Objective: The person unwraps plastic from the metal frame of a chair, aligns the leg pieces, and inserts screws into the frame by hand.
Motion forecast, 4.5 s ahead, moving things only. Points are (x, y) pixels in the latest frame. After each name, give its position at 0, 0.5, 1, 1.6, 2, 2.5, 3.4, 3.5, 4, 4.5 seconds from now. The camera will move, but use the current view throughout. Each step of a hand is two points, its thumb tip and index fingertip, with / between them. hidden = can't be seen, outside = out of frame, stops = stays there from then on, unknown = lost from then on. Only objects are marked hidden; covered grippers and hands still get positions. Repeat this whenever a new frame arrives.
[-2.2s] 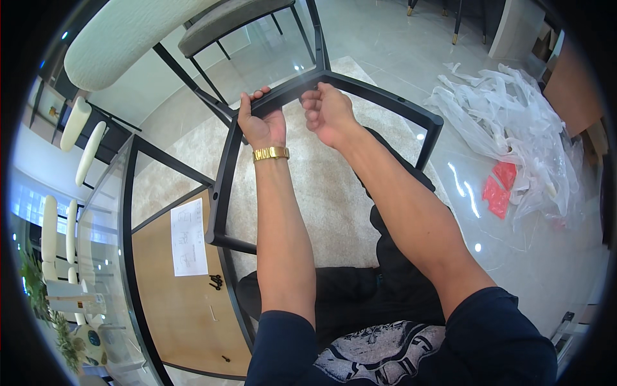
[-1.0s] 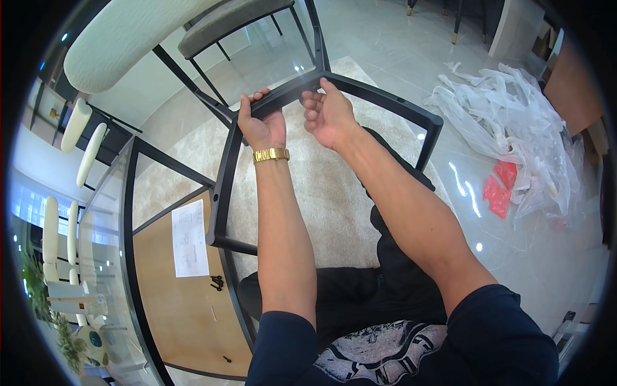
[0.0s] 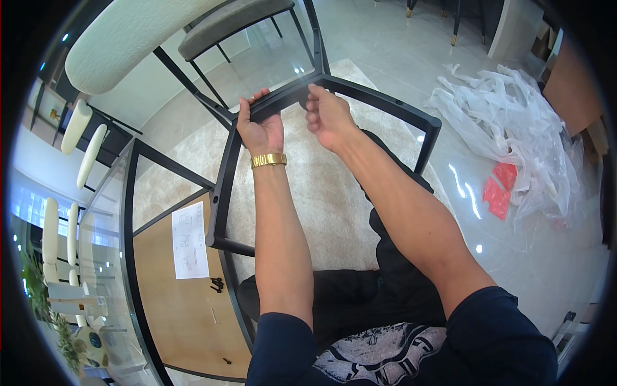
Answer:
right hand: (315, 85)/(309, 97) (316, 87)/(308, 98) (317, 87)/(308, 98) (314, 86)/(306, 97) (315, 88)/(310, 96) (313, 88)/(307, 97) (310, 90)/(302, 96) (309, 97)/(306, 99) (319, 92)/(309, 74) (313, 92)/(305, 76)

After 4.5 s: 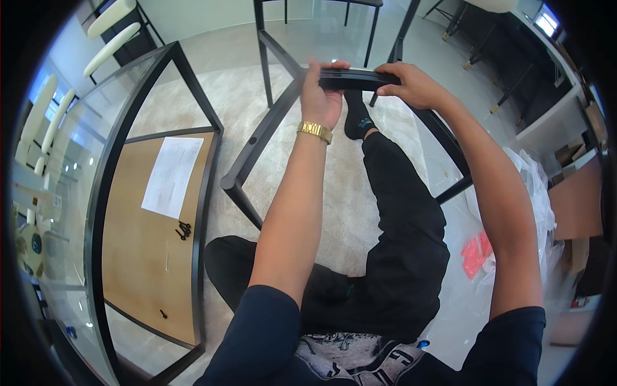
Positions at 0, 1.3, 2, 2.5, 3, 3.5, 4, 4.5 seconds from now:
black metal chair frame with cream backrest: (355, 79) (236, 129) (293, 91) (335, 69) (335, 74) (230, 126) (244, 110) (245, 107)
black screw: (163, 314) (163, 314) (162, 310) (161, 307) (317, 110) (308, 101) (300, 92) hidden
left hand: (306, 59)/(330, 65) (306, 235)/(310, 229) (164, 290)/(156, 284) (163, 311)/(160, 308) (318, 119)/(313, 114) (316, 91)/(317, 91) (306, 95)/(307, 96) (306, 87)/(308, 87)

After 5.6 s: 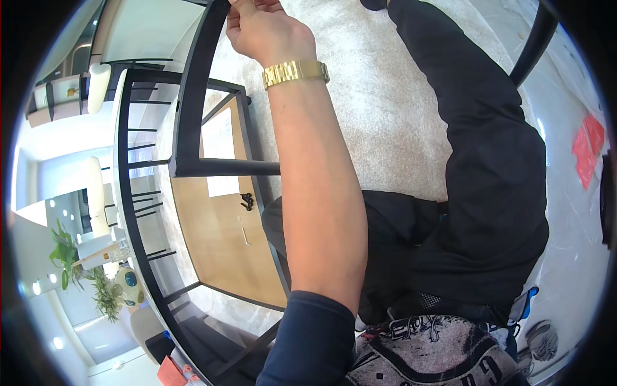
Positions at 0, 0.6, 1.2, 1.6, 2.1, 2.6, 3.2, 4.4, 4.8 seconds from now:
black metal chair frame with cream backrest: (198, 68) outside outside outside outside outside outside stops
left hand: outside (237, 3)/outside outside (246, 4)/(233, 1) (249, 1)/(232, 1) (256, 4)/outside (253, 9)/(232, 1) (244, 13)/(231, 5) (241, 13)/(230, 4)
right hand: outside outside outside outside outside outside outside/(262, 7) outside/(257, 9) outside/(252, 9)

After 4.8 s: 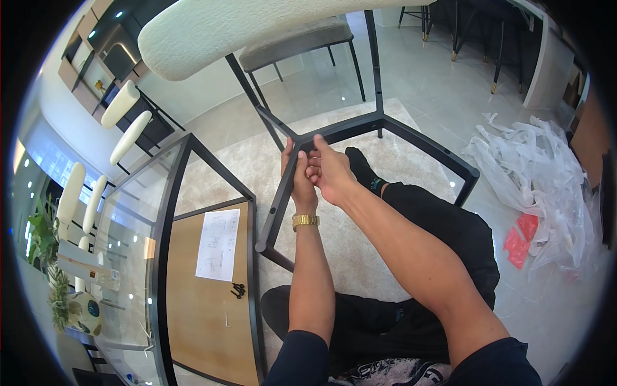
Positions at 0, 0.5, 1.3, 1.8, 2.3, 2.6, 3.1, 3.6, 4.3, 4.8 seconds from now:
left hand: (300, 151)/(292, 137) (300, 152)/(292, 139) (301, 153)/(294, 140) (303, 153)/(296, 140) (301, 150)/(293, 137) (298, 152)/(290, 139) (299, 151)/(292, 138) (297, 151)/(291, 137) (297, 153)/(292, 139) (305, 193)/(305, 176)

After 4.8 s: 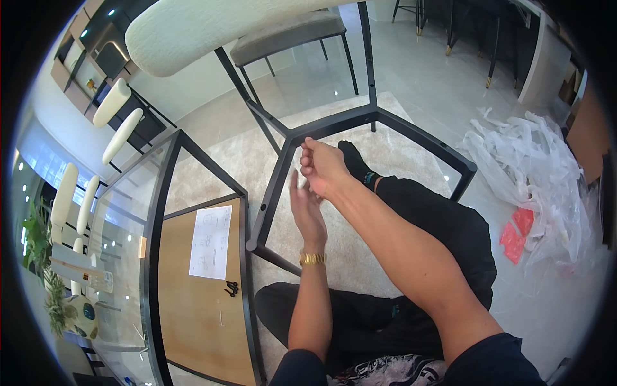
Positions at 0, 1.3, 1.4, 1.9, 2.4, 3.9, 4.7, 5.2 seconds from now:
silver Allen key: (221, 317) (221, 317) (221, 317) (227, 303) (249, 319) (321, 139) stops
left hand: (296, 189)/(296, 171) (254, 324)/(248, 319) (241, 329)/(234, 325) (227, 319)/(222, 318) (249, 327)/(248, 326) (320, 147)/(323, 136) (317, 148)/(316, 133) (315, 148)/(314, 133)
right hand: (308, 140)/(304, 145) (317, 122)/(315, 122) (317, 121)/(314, 121) (364, 192)/(359, 194) (322, 298)/(312, 288) (325, 132)/(319, 135) (324, 133)/(320, 133) (332, 126)/(323, 130)

